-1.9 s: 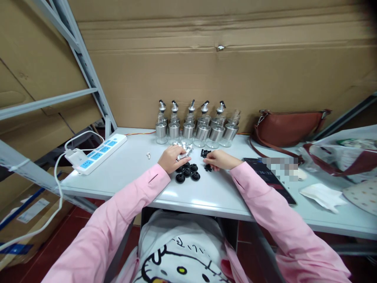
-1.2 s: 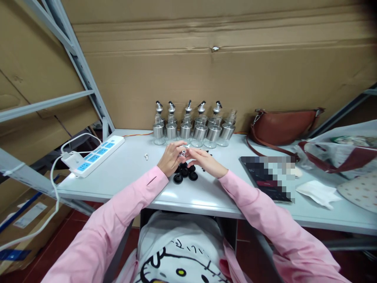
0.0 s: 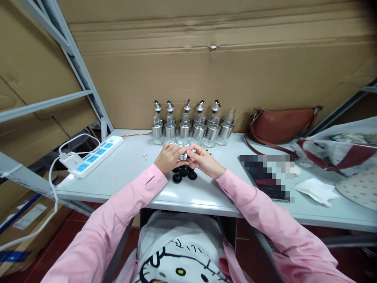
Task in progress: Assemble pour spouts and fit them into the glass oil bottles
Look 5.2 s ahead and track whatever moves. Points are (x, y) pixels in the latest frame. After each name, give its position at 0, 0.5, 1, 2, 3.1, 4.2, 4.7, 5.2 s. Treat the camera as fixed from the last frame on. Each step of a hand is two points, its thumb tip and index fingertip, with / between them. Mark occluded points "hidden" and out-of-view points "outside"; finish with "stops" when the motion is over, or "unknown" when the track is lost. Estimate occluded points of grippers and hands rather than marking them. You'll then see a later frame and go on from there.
silver pour spout: (183, 156) (181, 158) (179, 157) (180, 156) (177, 153) (161, 141) (168, 150) hidden
round black stopper: hidden hidden hidden hidden (181, 155) (194, 142) (192, 155) (187, 163)
left hand: (189, 164)/(188, 149) (187, 165)/(180, 156) (178, 149)/(173, 157) (186, 157)/(176, 156) (179, 151)/(176, 154) (157, 135)/(160, 144) (171, 152)/(170, 147) (183, 160)/(185, 154)
right hand: (186, 151)/(191, 154) (184, 159)/(190, 159) (181, 163)/(188, 164) (183, 157)/(187, 159) (182, 160)/(184, 156) (195, 147)/(192, 143) (190, 157)/(191, 154) (190, 165)/(186, 162)

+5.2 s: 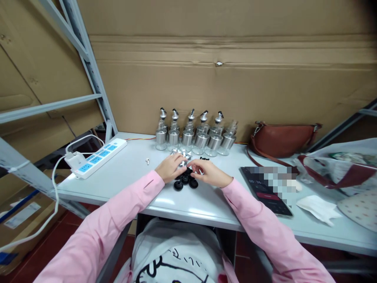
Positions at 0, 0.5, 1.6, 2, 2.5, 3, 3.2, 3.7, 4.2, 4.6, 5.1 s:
glass oil bottle with steel sleeve: (216, 133) hidden (222, 148) (214, 167) (215, 165) (229, 143) (225, 137) stops
silver pour spout: (219, 117) hidden (230, 136) (192, 163) (192, 164) (188, 160) (191, 164) (192, 166) (192, 166) (188, 163) (185, 167)
left hand: (186, 167)/(187, 162) (187, 171)/(190, 166) (183, 152)/(186, 144) (190, 167)/(190, 161) (188, 168)/(187, 165) (184, 166)/(181, 164) (187, 169)/(185, 167) (190, 170)/(186, 169) (191, 170)/(186, 169) (189, 166)/(185, 166) (185, 162)/(188, 164)

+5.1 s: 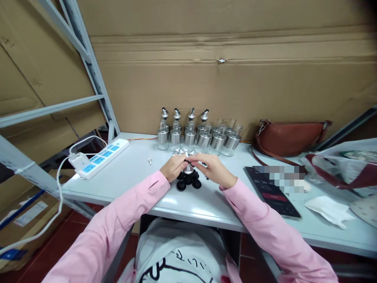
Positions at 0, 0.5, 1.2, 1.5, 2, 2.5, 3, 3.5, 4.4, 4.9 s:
silver pour spout: (188, 167) (190, 165) (183, 166) (182, 157) (186, 161) (188, 163) (184, 160) (184, 160) (187, 163) (188, 165)
black spout lever: hidden (190, 157) (205, 151) (207, 155) hidden hidden hidden hidden hidden hidden
tiny black spout cap: hidden hidden hidden (183, 149) (192, 159) (194, 160) (206, 165) (207, 172) hidden hidden
left hand: (188, 162)/(191, 164) (196, 171)/(190, 164) (183, 168)/(182, 167) (182, 162)/(182, 159) (181, 169)/(188, 164) (186, 169)/(189, 165) (182, 164)/(186, 159) (182, 164)/(187, 159) (196, 172)/(192, 162) (195, 168)/(197, 156)
right hand: (193, 163)/(185, 162) (193, 162)/(188, 156) (210, 152)/(202, 156) (208, 149)/(211, 157) (196, 158)/(192, 156) (195, 158)/(199, 165) (209, 166)/(208, 169) (204, 168)/(211, 175) (190, 166)/(191, 165) (193, 161)/(198, 163)

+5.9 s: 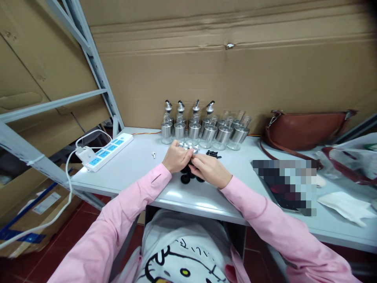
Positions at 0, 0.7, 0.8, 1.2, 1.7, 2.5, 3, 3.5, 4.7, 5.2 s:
glass oil bottle with steel sleeve: (209, 123) (209, 123) (209, 123) (209, 123) (209, 123) (209, 123) (209, 123) (209, 123) (208, 125) (216, 100)
silver pour spout: (192, 156) (191, 159) (191, 159) (191, 161) (193, 155) (182, 161) (179, 142) (181, 147) hidden hidden
silver pour spout: (210, 108) (210, 108) (210, 108) (210, 108) (210, 108) (210, 108) (210, 108) (210, 108) (211, 107) (228, 71)
round black stopper: hidden hidden hidden hidden hidden (187, 164) (216, 138) (205, 146) (198, 163) (198, 163)
left hand: (193, 150)/(188, 159) (197, 167)/(197, 154) (198, 167)/(197, 154) (194, 162)/(192, 157) (192, 149)/(189, 159) (190, 157)/(188, 164) (179, 140)/(180, 141) (182, 150)/(186, 145) (191, 154)/(192, 149) (189, 150)/(189, 144)
right hand: (191, 164)/(192, 169) (195, 158)/(195, 169) (194, 158)/(197, 169) (189, 164)/(194, 174) (190, 163)/(195, 163) (191, 167)/(191, 163) (221, 143)/(214, 134) (208, 151)/(206, 146) (206, 111)/(216, 109) (223, 80)/(229, 79)

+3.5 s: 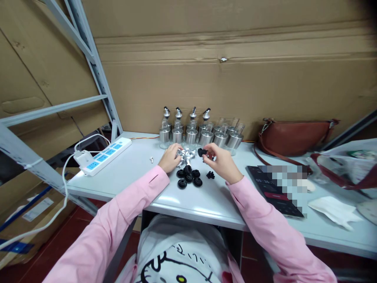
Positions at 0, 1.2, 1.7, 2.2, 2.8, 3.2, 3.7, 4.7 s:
glass oil bottle with steel sleeve: (206, 130) (205, 131) (212, 108) (213, 150) (216, 161) (218, 156) (220, 159) (218, 155)
silver pour spout: (207, 114) (207, 114) (222, 83) (214, 145) (186, 161) (195, 161) (196, 166) (190, 163)
round black stopper: (201, 152) (195, 168) (195, 168) (195, 168) hidden hidden hidden hidden
left hand: (179, 155)/(184, 150) (189, 159)/(189, 154) (186, 155)/(187, 150) (185, 154)/(184, 146) (193, 164)/(189, 164) (196, 166)/(190, 168) (195, 171)/(189, 172) (190, 166)/(183, 167)
right hand: (204, 157)/(203, 151) (203, 118)/(212, 117) (218, 90)/(224, 90) (208, 150)/(213, 140) (195, 165)/(190, 154) (197, 164)/(195, 153) (198, 168)/(197, 160) (207, 157)/(208, 149)

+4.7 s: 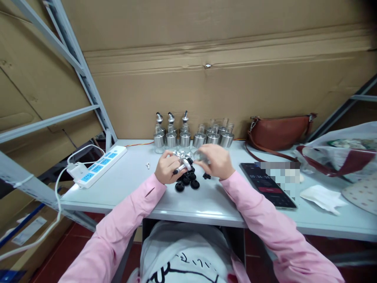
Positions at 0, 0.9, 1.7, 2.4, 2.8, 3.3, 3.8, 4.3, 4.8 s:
glass oil bottle with steel sleeve: (209, 156) (196, 136) (197, 132) stops
black spout lever: hidden hidden hidden (184, 162) (185, 160) (194, 161) (208, 151) (212, 163) (209, 161)
left hand: (184, 169)/(178, 171) (188, 165)/(176, 172) (184, 163)/(176, 171) (187, 165)/(183, 171) (184, 162)/(182, 166) (182, 160)/(179, 166) stops
right hand: (199, 158)/(200, 151) (193, 126)/(196, 124) (180, 167)/(180, 161) (186, 167)/(179, 158) (186, 166)/(180, 157) (186, 161)/(184, 158) (203, 153)/(203, 154) (215, 160)/(214, 160) (211, 158)/(211, 160)

